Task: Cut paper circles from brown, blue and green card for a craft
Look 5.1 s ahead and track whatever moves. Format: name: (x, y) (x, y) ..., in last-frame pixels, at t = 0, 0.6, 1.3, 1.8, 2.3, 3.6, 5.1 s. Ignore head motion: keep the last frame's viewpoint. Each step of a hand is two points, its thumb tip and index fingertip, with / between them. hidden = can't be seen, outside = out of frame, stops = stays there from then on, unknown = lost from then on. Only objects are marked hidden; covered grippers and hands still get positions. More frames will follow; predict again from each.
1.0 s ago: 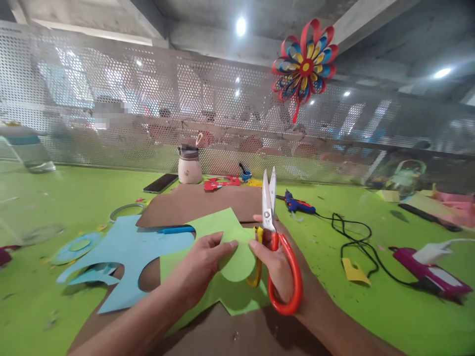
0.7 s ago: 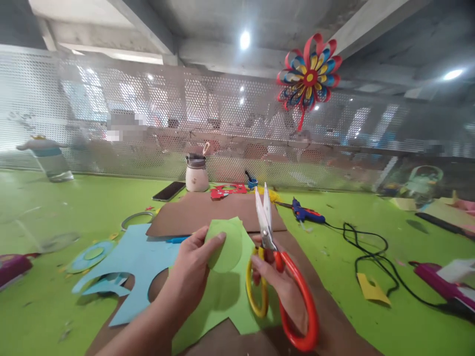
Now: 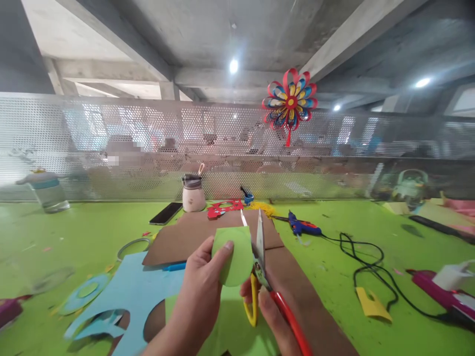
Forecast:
scissors with red and yellow handles: (262, 279) (257, 283) (256, 283) (255, 283) (254, 282) (253, 284) (249, 283)
small rounded green card piece: (233, 256) (231, 264) (231, 265) (230, 265) (229, 265) (226, 263) (222, 261)
left hand: (236, 249)/(238, 238) (238, 258)/(236, 249) (237, 256)/(235, 245) (236, 255)/(235, 247) (233, 255)/(234, 246) (230, 256)/(229, 246) (229, 252)/(225, 248)
right hand: (259, 288)/(245, 287) (258, 299)/(248, 299) (256, 298)/(243, 297) (254, 299)/(243, 299) (254, 297)/(242, 294) (253, 300)/(239, 294) (256, 295)/(234, 293)

